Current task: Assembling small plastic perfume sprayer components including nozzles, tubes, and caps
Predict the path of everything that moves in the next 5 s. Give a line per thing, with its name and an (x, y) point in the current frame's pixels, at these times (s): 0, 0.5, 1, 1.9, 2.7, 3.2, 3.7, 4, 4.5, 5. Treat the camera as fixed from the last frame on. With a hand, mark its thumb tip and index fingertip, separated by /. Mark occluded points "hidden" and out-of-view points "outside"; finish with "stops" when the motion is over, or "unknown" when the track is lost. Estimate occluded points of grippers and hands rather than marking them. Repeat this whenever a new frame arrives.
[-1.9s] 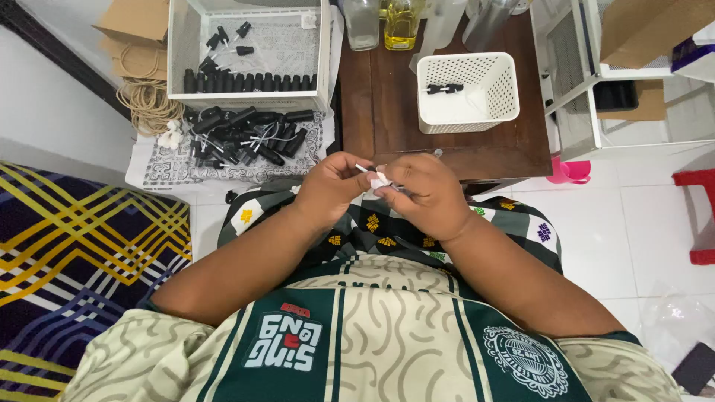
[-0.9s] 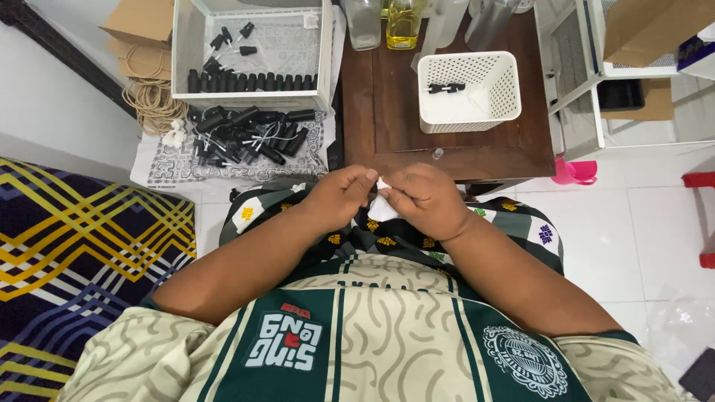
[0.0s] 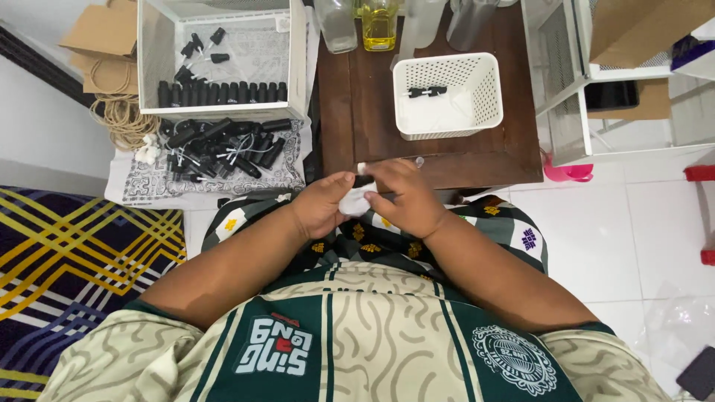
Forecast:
white tissue: (355, 200) (333, 189) (300, 171) (295, 162) (299, 164) (307, 156) (347, 186) (386, 175) (440, 159) (425, 160)
black sprayer nozzle with short stem: (363, 180) (379, 142) (429, 101) (418, 100) stops
left hand: (352, 173)/(364, 179) (331, 172)/(337, 174) (304, 167)/(297, 160) (294, 156)/(285, 149) (295, 160)/(289, 155) (305, 150)/(299, 145) (354, 188)/(347, 170) (339, 180)/(331, 169) (238, 169)/(221, 163) (236, 165)/(228, 162)
right hand: (364, 195)/(363, 170) (383, 146)/(385, 137) (437, 108)/(439, 103) (410, 162)/(421, 166) (481, 99)/(481, 91) (471, 98)/(473, 107) (333, 181)/(337, 171) (388, 163)/(386, 158) (437, 155)/(442, 155) (422, 156)/(425, 157)

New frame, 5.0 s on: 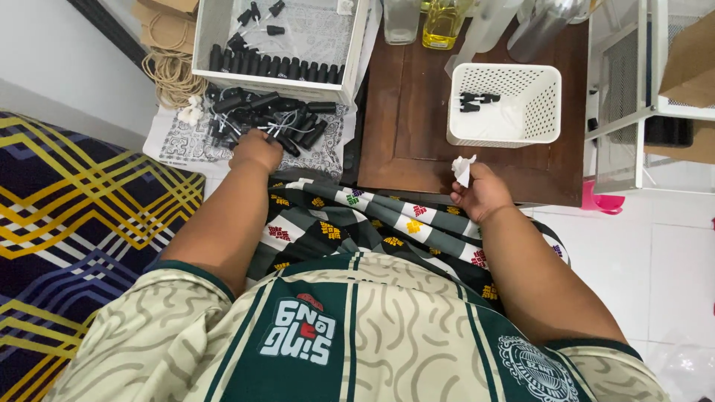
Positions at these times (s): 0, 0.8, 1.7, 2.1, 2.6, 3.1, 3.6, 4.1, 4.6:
white tissue: (463, 170) (473, 176) (424, 229) (414, 251) (396, 254) (433, 213) (394, 213) (393, 209) (399, 202)
black sprayer nozzle with dip tube: hidden (282, 138) (401, 183) (399, 201) (392, 209) (334, 176) (366, 204) (371, 204) (354, 200)
left hand: (275, 143)/(267, 139) (288, 142)/(292, 132) (401, 199)/(409, 167) (398, 200)/(405, 199) (391, 189)/(392, 199) (335, 159)/(346, 167) (388, 206)/(384, 202) (393, 204)/(389, 195) (373, 191)/(367, 193)
right hand: (461, 165)/(463, 166) (473, 170)/(470, 171) (413, 194)/(413, 208) (397, 206)/(402, 229) (379, 225)/(404, 229) (415, 205)/(424, 193) (380, 213)/(383, 197) (383, 208)/(381, 189) (393, 208)/(399, 172)

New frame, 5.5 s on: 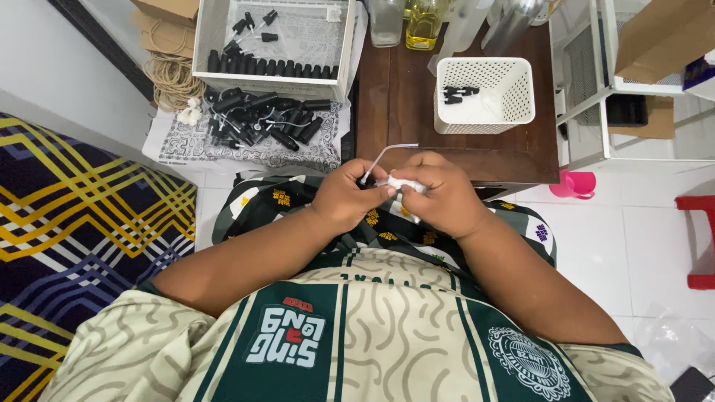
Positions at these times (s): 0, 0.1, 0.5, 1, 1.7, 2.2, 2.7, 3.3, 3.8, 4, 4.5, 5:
white tissue: (403, 185) (404, 187) (402, 197) (403, 196) (394, 197) (399, 182) (398, 181) (403, 175) (406, 201) (404, 195) (402, 193) (399, 189)
left hand: (394, 188)/(386, 175) (394, 189)/(387, 176) (392, 189)/(386, 173) (391, 189)/(388, 174) (390, 182)/(384, 169) (394, 188)/(382, 152) (396, 185)/(392, 168) (385, 168)/(386, 173) (392, 187)/(395, 172) (392, 189)/(390, 167) (389, 182)/(390, 165) (390, 180)/(389, 164)
right hand: (401, 187)/(394, 173) (406, 182)/(398, 171) (402, 187)/(400, 178) (396, 190)/(399, 181) (397, 183)/(394, 174) (399, 179)/(404, 170) (407, 179)/(404, 171) (408, 176)/(407, 170) (408, 179)/(409, 185) (410, 178)/(409, 179) (408, 179)/(408, 181) (407, 178)/(406, 175)

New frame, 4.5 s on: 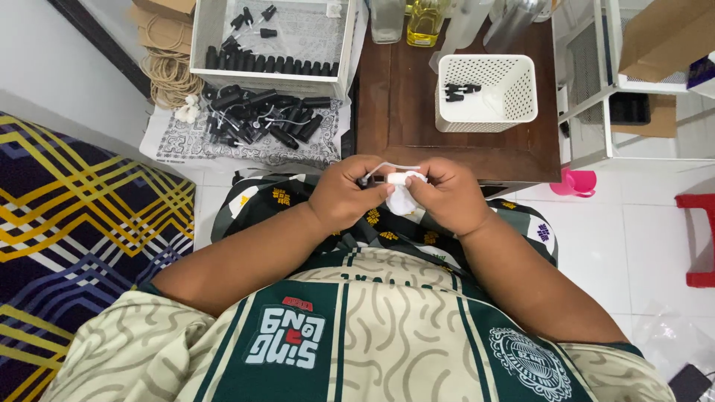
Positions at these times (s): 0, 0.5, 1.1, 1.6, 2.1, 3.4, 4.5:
white tissue: (403, 192) (400, 188) (397, 195) (385, 188) (391, 196) (408, 191) (447, 124)
black sprayer nozzle with dip tube: (365, 182) (364, 179) (362, 177) (358, 179) (363, 177) (385, 170) (350, 179)
left hand: (390, 181)/(391, 164) (392, 180)/(391, 163) (385, 176)/(384, 162) (383, 173)/(383, 171) (388, 171)/(387, 165) (405, 162)/(400, 163) (347, 156)/(355, 158)
right hand: (409, 178)/(410, 180) (408, 177)/(408, 175) (398, 182)/(400, 165) (392, 177)/(393, 167) (396, 179)/(399, 171) (418, 172)/(421, 166) (456, 114)/(456, 111)

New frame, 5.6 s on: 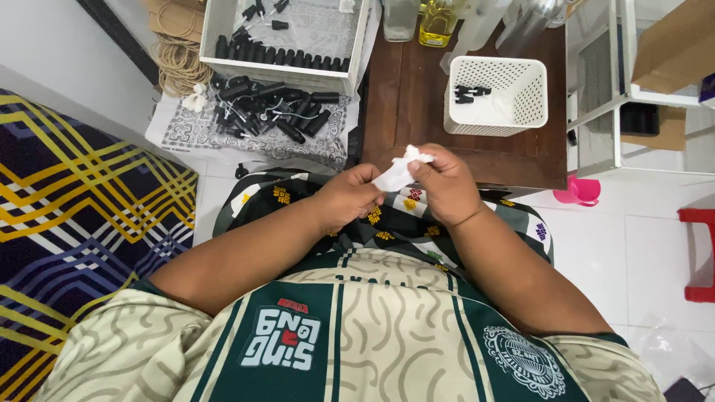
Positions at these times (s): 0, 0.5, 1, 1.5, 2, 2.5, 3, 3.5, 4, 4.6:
white tissue: (399, 171) (433, 134) (384, 183) (441, 138) (401, 196) (402, 185) (403, 188) (398, 208) (407, 201) (408, 198)
black sprayer nozzle with dip tube: hidden (363, 188) (360, 182) (358, 176) (375, 170) (386, 180) (389, 185) (392, 190) (401, 181) (405, 175)
left hand: (384, 186)/(385, 187) (371, 166)/(372, 171) (385, 183)/(380, 187) (356, 161)/(362, 157) (367, 161)/(377, 150) (382, 171)/(382, 164) (388, 175)/(393, 169) (390, 183)/(389, 180) (378, 172)/(381, 176) (377, 174)/(379, 175)
right hand: (409, 162)/(411, 160) (451, 128)/(449, 128) (394, 168)/(401, 171) (448, 141)/(450, 122) (376, 196)/(384, 157) (377, 190)/(384, 159) (376, 199)/(385, 161) (370, 209)/(373, 176) (383, 192)/(388, 171) (387, 185)/(396, 165)

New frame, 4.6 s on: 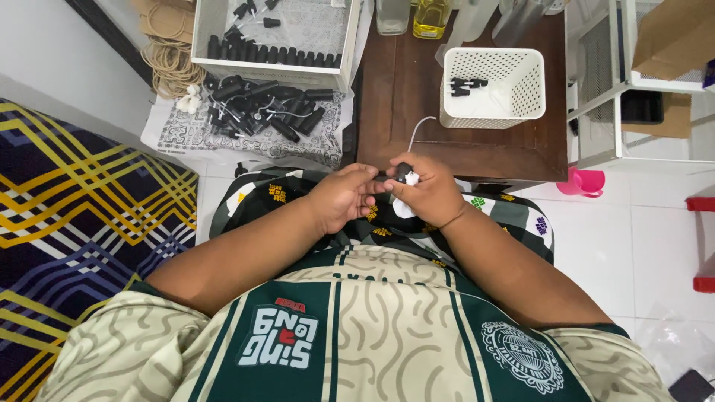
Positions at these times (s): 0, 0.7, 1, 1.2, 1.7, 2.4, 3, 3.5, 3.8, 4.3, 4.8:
white tissue: (406, 195) (407, 195) (410, 194) (412, 194) (415, 197) (413, 196) (420, 188) (416, 185) (477, 141) (478, 141) (449, 163)
black sprayer nozzle with dip tube: (401, 172) (403, 172) (407, 171) (409, 170) (408, 175) (397, 179) (386, 186) (371, 181) (325, 161) (334, 164) (348, 164)
left hand: (374, 171)/(376, 172) (375, 171)/(376, 172) (378, 173)/(378, 172) (380, 173)/(379, 172) (390, 176)/(388, 175) (396, 173)/(394, 164) (389, 176)/(400, 177) (380, 169)/(382, 181) (329, 150)/(336, 157) (335, 153)/(343, 156) (347, 156)/(345, 156)
right hand: (384, 182)/(392, 162) (385, 181)/(392, 162) (390, 180)/(398, 161) (390, 181)/(400, 159) (390, 187)/(397, 165) (401, 187)/(411, 161) (416, 159)/(413, 159) (408, 156)/(411, 159) (494, 115)/(488, 126) (496, 113)/(501, 112) (448, 134)/(450, 130)

